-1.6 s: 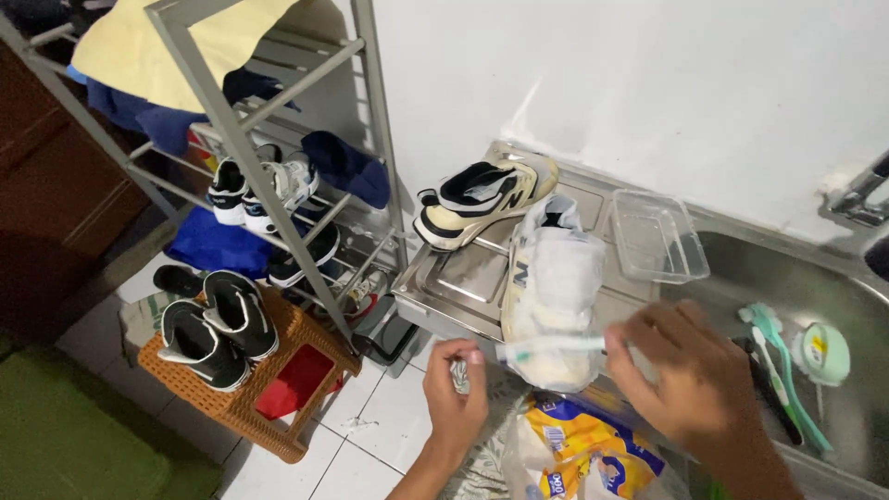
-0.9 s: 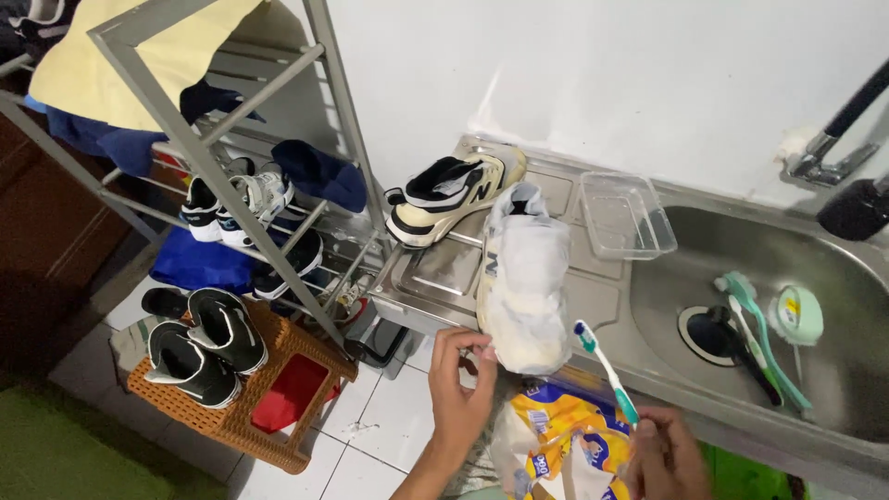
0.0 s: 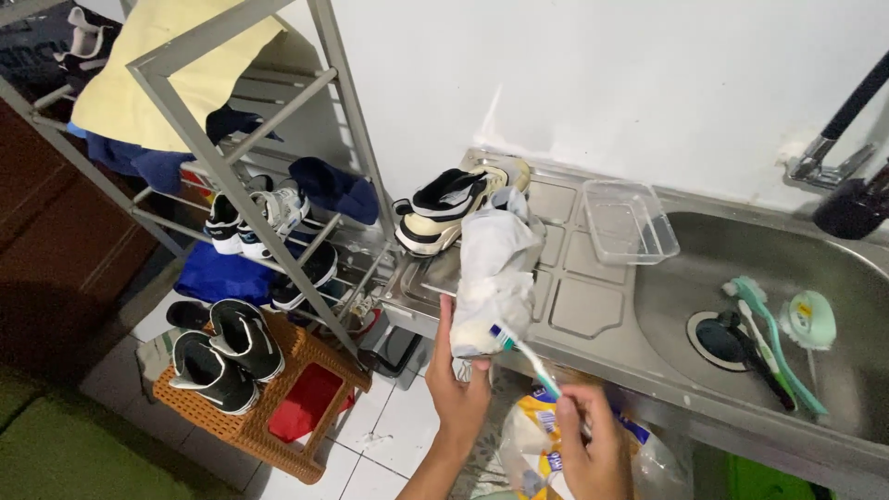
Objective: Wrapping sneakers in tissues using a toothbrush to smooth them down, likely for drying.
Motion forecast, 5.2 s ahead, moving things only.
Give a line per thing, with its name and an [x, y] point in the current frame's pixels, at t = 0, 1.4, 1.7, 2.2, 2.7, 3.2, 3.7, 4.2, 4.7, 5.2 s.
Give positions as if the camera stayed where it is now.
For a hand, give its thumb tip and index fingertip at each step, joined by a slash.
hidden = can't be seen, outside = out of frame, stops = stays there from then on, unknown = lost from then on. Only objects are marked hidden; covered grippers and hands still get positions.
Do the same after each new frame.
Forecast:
white and teal toothbrush: [539, 372] [559, 313] [559, 314] [589, 340] [597, 364] [620, 361] [555, 354] [554, 293] [622, 355] [635, 361]
tissue-wrapped sneaker: [495, 278] [481, 271] [489, 277] [520, 295] [524, 299] [525, 298] [524, 296] [524, 296] [535, 297] [538, 296]
left hand: [482, 357]/[442, 301] [453, 343]/[431, 296] [467, 352]/[438, 301] [517, 374]/[482, 317] [494, 374]/[484, 339] [481, 361]/[482, 355] [451, 334]/[460, 345] [487, 354]/[481, 361] [506, 369]/[509, 338] [507, 358]/[528, 339]
right hand: [567, 404]/[563, 398] [568, 362]/[568, 352] [576, 359]/[578, 355] [609, 384]/[611, 383] [629, 395]/[629, 391] [646, 398]/[648, 398] [594, 361]/[578, 342] [606, 296]/[591, 294] [673, 382]/[671, 371] [684, 391]/[680, 378]

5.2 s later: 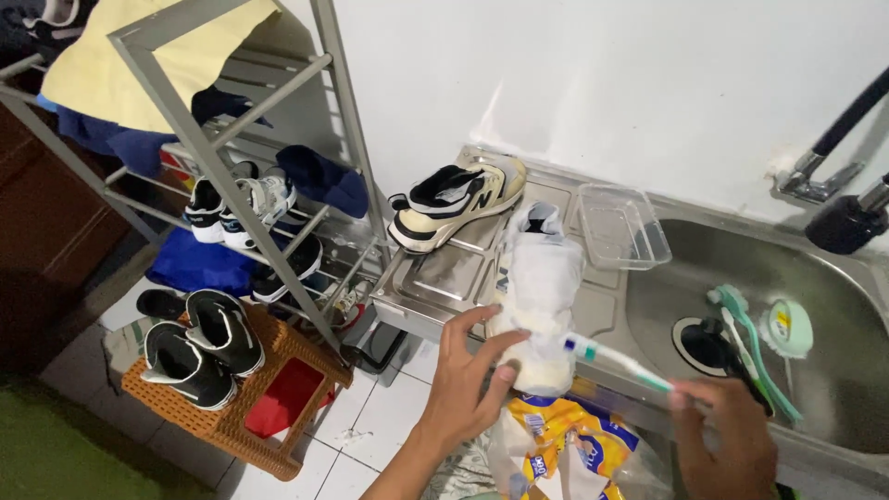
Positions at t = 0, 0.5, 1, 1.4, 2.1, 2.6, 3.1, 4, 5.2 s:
white and teal toothbrush: [628, 365] [641, 347] [608, 345] [621, 341] stops
white tissue sheet: [572, 472] [572, 472] [572, 472] [569, 477] outside [578, 496] [624, 491] outside [578, 494]
left hand: [505, 361]/[525, 341] [505, 364]/[510, 324] [541, 388]/[494, 311] outside/[575, 490] [596, 498]/[598, 495] [559, 398]/[556, 409] [548, 464]/[534, 377] outside [507, 449]/[506, 447]
right hand: [675, 396]/[672, 383] [668, 377]/[670, 372] [620, 370]/[615, 352] outside/[570, 486] outside/[647, 431] outside/[587, 451] [692, 490]/[679, 454] outside/[708, 468] outside/[642, 494]

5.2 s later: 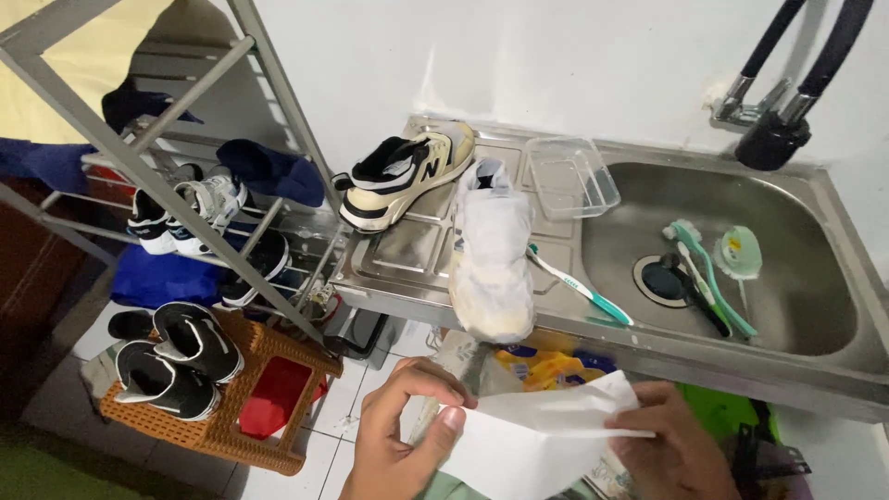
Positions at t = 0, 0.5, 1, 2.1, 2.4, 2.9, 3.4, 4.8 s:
white tissue sheet: [539, 436] [520, 420] [545, 407] [490, 244] [494, 245] [492, 239] [493, 242] [491, 232]
left hand: [458, 405]/[459, 403] [425, 378]/[437, 368] [457, 375]/[481, 333] [413, 214]/[424, 227] [421, 215]/[432, 226] [422, 212]/[430, 225] [448, 222]/[433, 216] [472, 243]/[457, 217]
right hand: [617, 444]/[607, 426] [618, 381]/[602, 399] [604, 357]/[580, 385] [557, 193]/[554, 221] [558, 195]/[555, 219] [556, 197]/[550, 213] [547, 202]/[554, 202] [508, 250]/[525, 226]

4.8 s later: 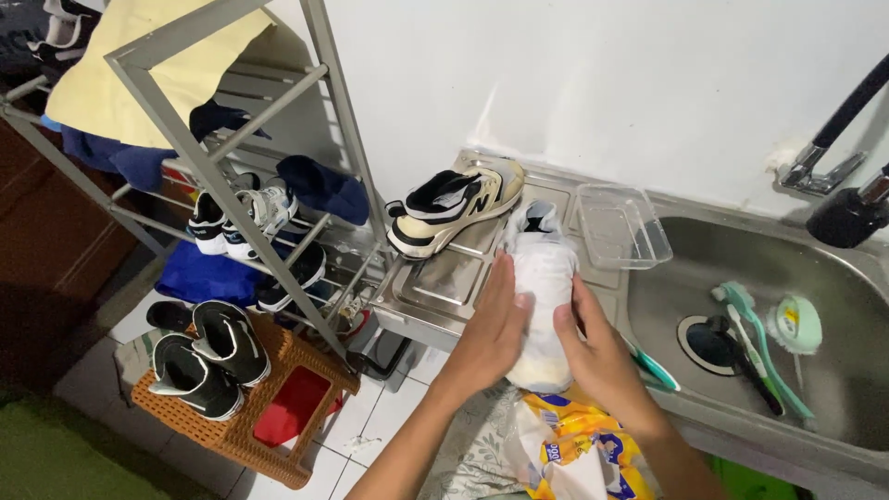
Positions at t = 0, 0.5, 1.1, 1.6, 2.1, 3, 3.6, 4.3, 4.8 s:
white and teal toothbrush: [639, 357] [639, 357] [609, 330] [661, 227] [658, 265] [607, 280] [566, 261] [538, 269] [581, 265]
left hand: [525, 288]/[507, 258] [523, 293]/[500, 260] [512, 303]/[497, 267] [520, 307]/[496, 257] [508, 310]/[487, 253] [513, 313]/[492, 259] [532, 347]/[491, 267] [444, 309]/[457, 254] [484, 263]/[508, 236]
right hand: [558, 298]/[575, 274] [553, 319]/[572, 280] [624, 346]/[627, 340] [687, 236]/[688, 246] [688, 296]/[690, 299] [649, 303]/[645, 298] [594, 265]/[598, 271] [552, 279]/[557, 273] [611, 267]/[618, 263]

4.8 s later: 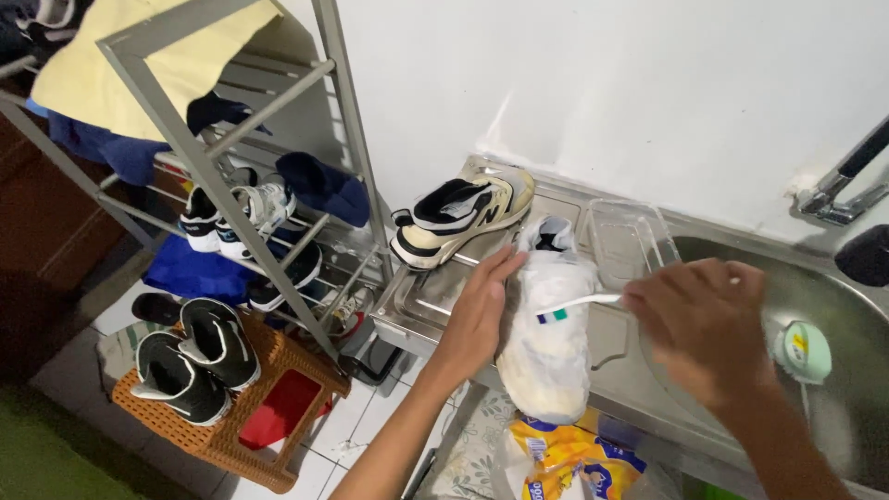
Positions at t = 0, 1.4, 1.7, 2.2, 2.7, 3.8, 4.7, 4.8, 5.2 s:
white and teal toothbrush: [608, 299] [668, 262] [690, 262] [670, 266] [589, 268] [670, 327] [598, 317] [595, 316] [610, 310]
left hand: [498, 285]/[523, 255] [508, 265]/[537, 250] [502, 262]/[537, 249] [486, 260]/[505, 226] [478, 251]/[515, 235] [599, 271]/[575, 259] [579, 250]/[564, 277] [573, 246]/[556, 272] [551, 237]/[520, 252]
right hand: [631, 294]/[638, 291] [702, 269]/[699, 277] [723, 271]/[720, 279] [702, 278]/[699, 283] [610, 266]/[615, 271] [696, 364]/[678, 357] [614, 357]/[605, 341] [612, 349]/[602, 338] [623, 348]/[613, 338]

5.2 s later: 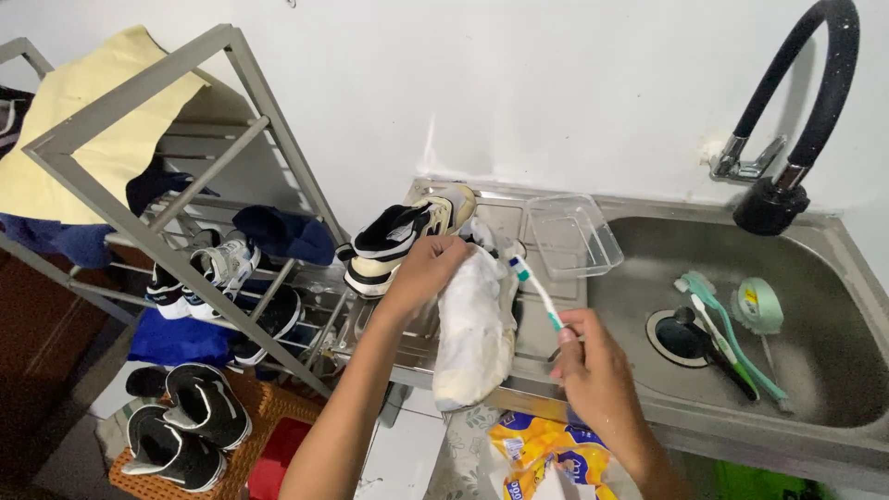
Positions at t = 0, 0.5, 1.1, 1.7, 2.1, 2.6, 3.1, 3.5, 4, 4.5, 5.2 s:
white and teal toothbrush: [546, 301] [537, 312] [551, 324] [548, 335] [560, 355] [578, 374] [546, 319] [526, 362] stops
tissue-wrapped sneaker: [475, 318] [479, 318] [483, 322] [491, 325] [498, 332] [498, 336] [502, 331] [500, 332] [491, 329] [458, 316] [458, 316]
white tissue sheet: [558, 485] [558, 485] [558, 485] [558, 485] [558, 485] [558, 485] [558, 485] [558, 485] [558, 485] outside [558, 483]
left hand: [471, 245]/[441, 265] [475, 244]/[446, 266] [495, 252]/[502, 264] [513, 258]/[508, 271] [532, 269]/[516, 278] [543, 252]/[510, 263] [470, 304]/[483, 300] [470, 321]/[465, 283] [510, 440]/[438, 345] [472, 490]/[460, 466] outside/[552, 495]
right hand: [564, 335]/[556, 327] [559, 354]/[556, 340] [565, 368]/[559, 347] [546, 373]/[548, 349] [566, 393]/[563, 375] [594, 405]/[591, 378] [559, 344]/[565, 327] [532, 402]/[544, 347] [525, 429]/[512, 398] outside [586, 474]/[587, 480]

